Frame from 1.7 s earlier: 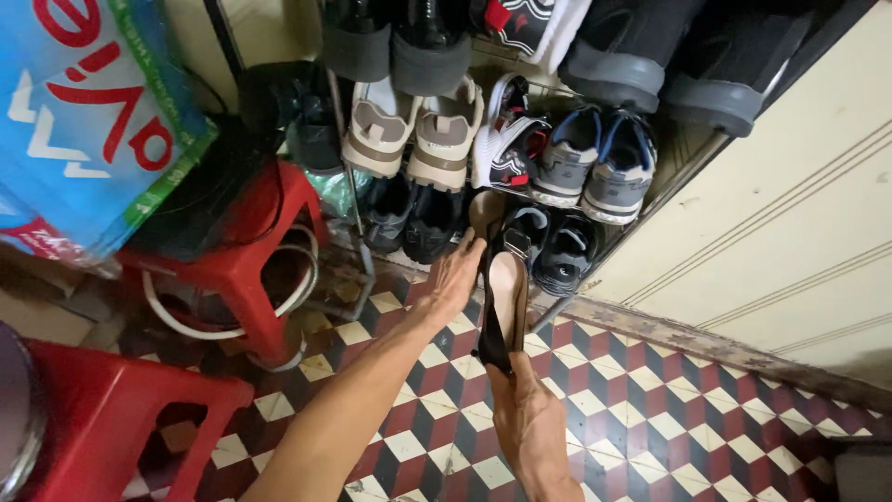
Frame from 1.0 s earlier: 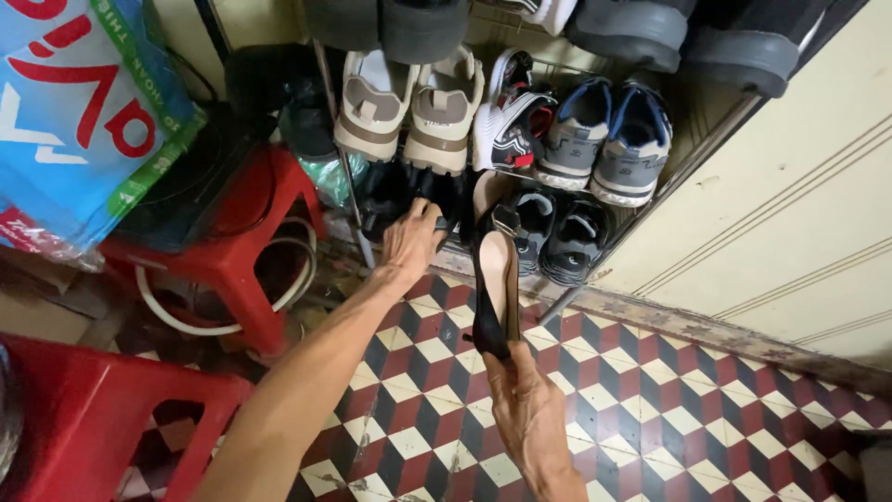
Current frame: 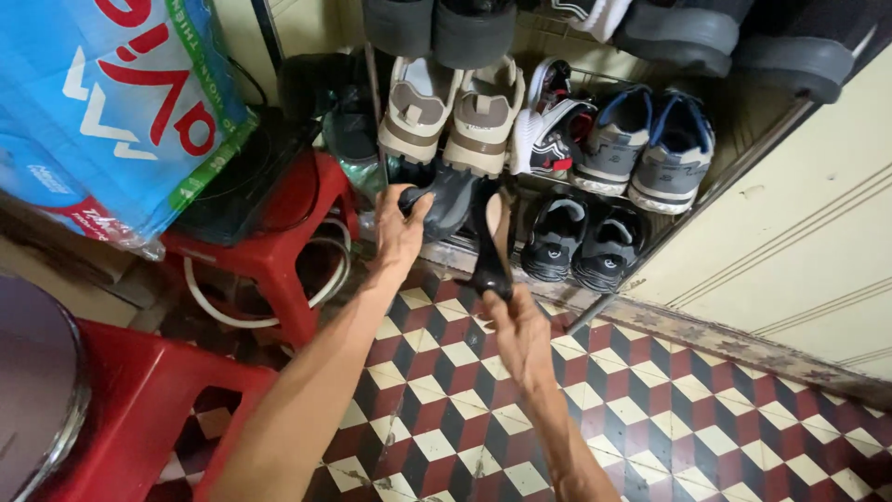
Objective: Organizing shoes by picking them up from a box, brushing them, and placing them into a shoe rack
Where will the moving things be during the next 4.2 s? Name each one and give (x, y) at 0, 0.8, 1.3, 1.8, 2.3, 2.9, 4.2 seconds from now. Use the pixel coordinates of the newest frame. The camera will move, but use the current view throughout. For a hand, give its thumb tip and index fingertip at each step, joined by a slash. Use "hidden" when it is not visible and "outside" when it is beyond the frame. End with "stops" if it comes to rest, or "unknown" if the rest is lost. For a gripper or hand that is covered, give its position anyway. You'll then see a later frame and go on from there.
black high-heeled pump: (493, 234) (479, 222) (497, 211) (482, 222) (455, 243) (455, 243) hidden
black sneaker: (443, 202) (463, 199) (470, 194) (480, 210) (443, 209) (437, 238) (466, 227)
left hand: (428, 193)/(413, 187) (459, 211)/(441, 200) (461, 193)/(442, 187) (486, 270)/(483, 267) (451, 256)/(444, 245) (419, 276)/(401, 259) (425, 252)/(432, 209)
right hand: (489, 294)/(489, 302) (480, 257)/(491, 250) (499, 242)/(502, 240) (496, 257)/(500, 250) (453, 236)/(470, 226) (462, 269)/(474, 275) (452, 245)/(489, 220)

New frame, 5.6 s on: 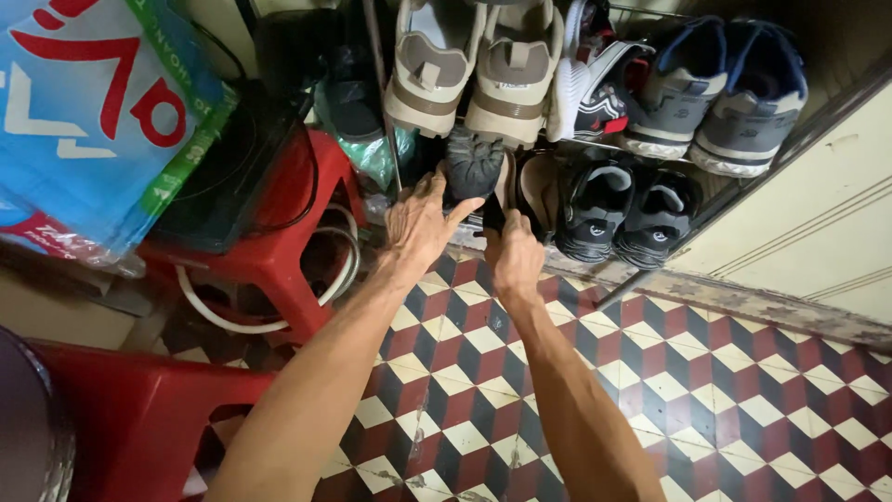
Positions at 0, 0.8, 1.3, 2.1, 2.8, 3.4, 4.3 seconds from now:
black sneaker: (472, 167) (470, 168) (436, 142) (436, 142) hidden hidden hidden
left hand: (478, 198)/(445, 163) (471, 196)/(437, 171) (459, 198)/(424, 149) unknown
right hand: (491, 238)/(503, 223) (468, 219)/(491, 167) (491, 232)/(519, 172) unknown

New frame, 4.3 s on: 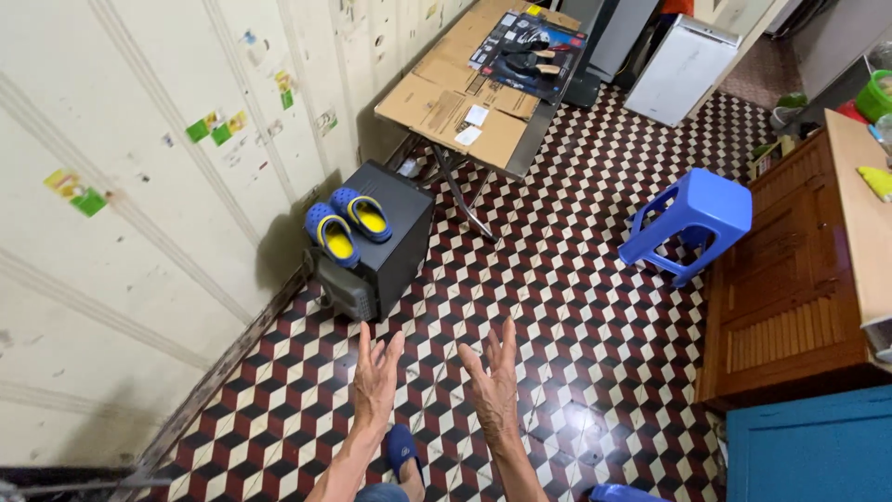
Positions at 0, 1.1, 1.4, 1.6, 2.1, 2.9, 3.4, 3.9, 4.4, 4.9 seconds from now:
black loafer mule: (527, 66) (527, 66) (527, 66) (527, 66) (527, 66) (527, 66) (527, 66) (527, 66) (527, 66) (510, 59)
black loafer mule: (528, 49) (528, 49) (528, 49) (528, 49) (528, 49) (528, 49) (528, 49) (528, 49) (528, 49) (509, 39)
left hand: (396, 340)/(362, 322) (493, 187)/(457, 196) (537, 153)/(500, 164) (554, 141)/(519, 151) (574, 99)/(542, 113) (561, 55)/(539, 69) (574, 19)/(552, 36) (581, 14)/(563, 30) (555, 10)/(537, 31) (534, 27)/(518, 45)
right hand: (466, 344)/(514, 318) (553, 170)/(577, 172) (610, 125)/(625, 138) (632, 118)/(646, 130) (630, 81)/(643, 90) (602, 32)/(607, 47) outside/(610, 9) outside outside outside/(542, 7)

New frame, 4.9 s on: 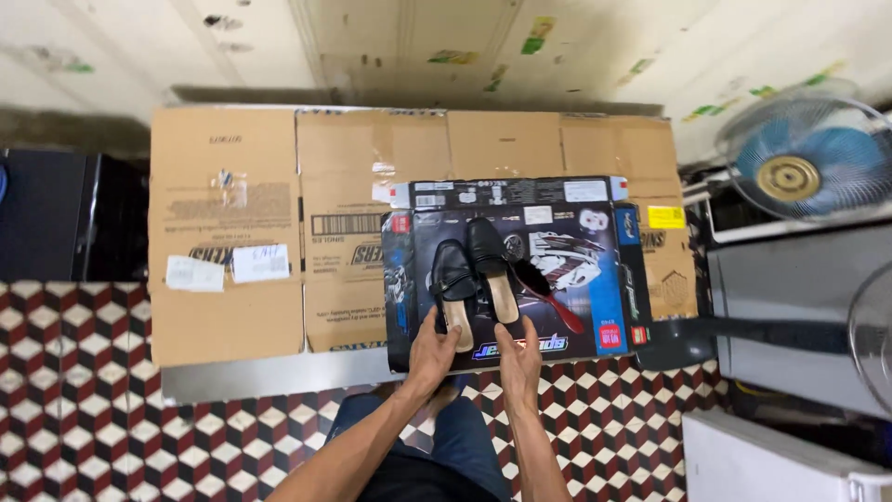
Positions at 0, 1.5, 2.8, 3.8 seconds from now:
black loafer mule: (454, 290) (332, 338) outside outside
black loafer mule: (491, 266) (389, 273) outside outside
left hand: (457, 326)/(432, 306) (370, 401)/(336, 407) outside outside
right hand: (500, 327)/(525, 317) (414, 350)/(416, 325) outside outside

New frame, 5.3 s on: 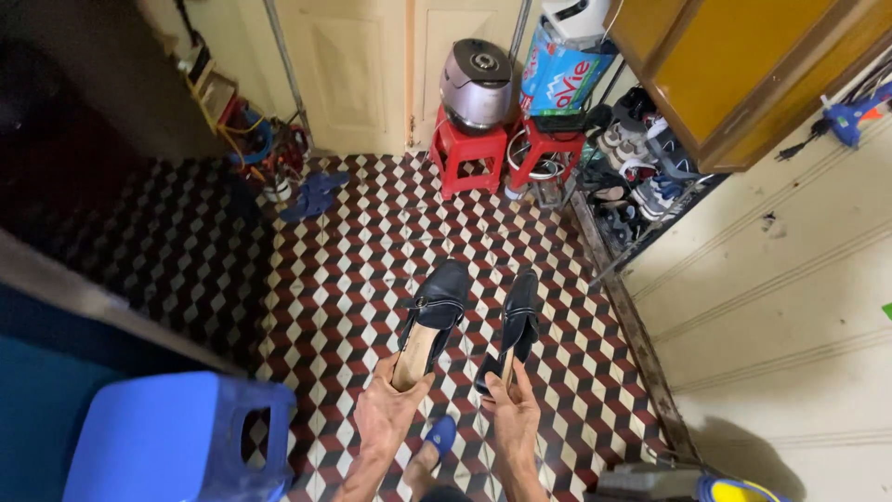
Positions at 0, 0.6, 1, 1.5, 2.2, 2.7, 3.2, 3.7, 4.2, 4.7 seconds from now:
black loafer mule: (433, 318) (473, 229) (479, 194) (464, 132) (476, 101) (522, 79) (553, 79) (598, 81) (611, 94) (616, 94)
black loafer mule: (517, 328) (542, 235) (526, 211) (498, 147) (506, 115) (547, 86) (569, 101) (604, 103) (617, 118) (626, 122)
left hand: (430, 378)/(403, 359) (475, 261)/(446, 248) (477, 208)/(457, 202) (448, 131)/(436, 129) (457, 88)/(450, 90) (505, 63)/(495, 64) (536, 70)/(529, 61) (576, 80)/(570, 74) (589, 95)/(585, 88) (588, 99)/(596, 85)
right hand: (490, 376)/(513, 358) (524, 255)/(541, 250) (504, 218)/(519, 218) (467, 136)/(486, 145) (474, 96)/(489, 108) (521, 62)/(536, 76) (542, 84)/(557, 98) (576, 90)/(589, 99) (587, 106)/(601, 114) (588, 125)/(605, 117)

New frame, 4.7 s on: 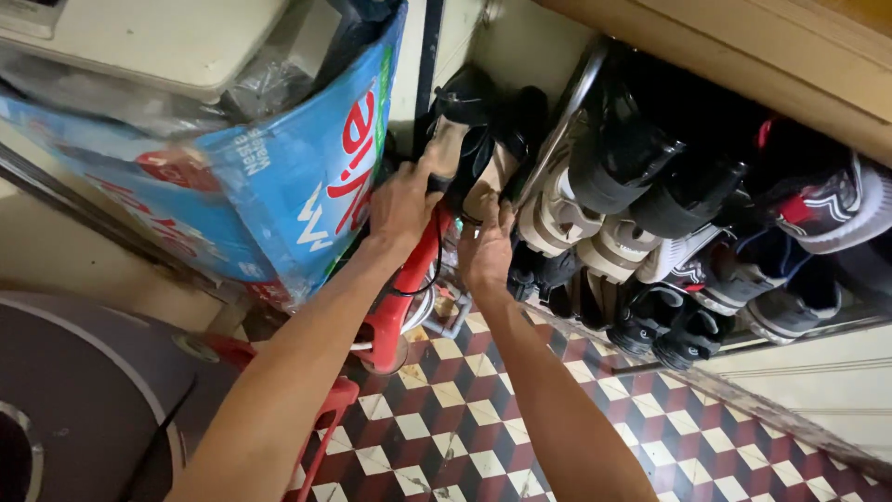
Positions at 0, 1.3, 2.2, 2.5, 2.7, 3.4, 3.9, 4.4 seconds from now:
black loafer mule: (453, 125) (465, 182) (465, 182) (465, 182) (465, 182) (465, 182) hidden hidden
black loafer mule: (502, 156) (496, 204) (496, 204) (496, 204) (496, 204) (496, 204) hidden hidden
left hand: (439, 196)/(429, 155) (446, 495)/(414, 395) unknown
right hand: (470, 232)/(491, 196) outside/(591, 394) unknown

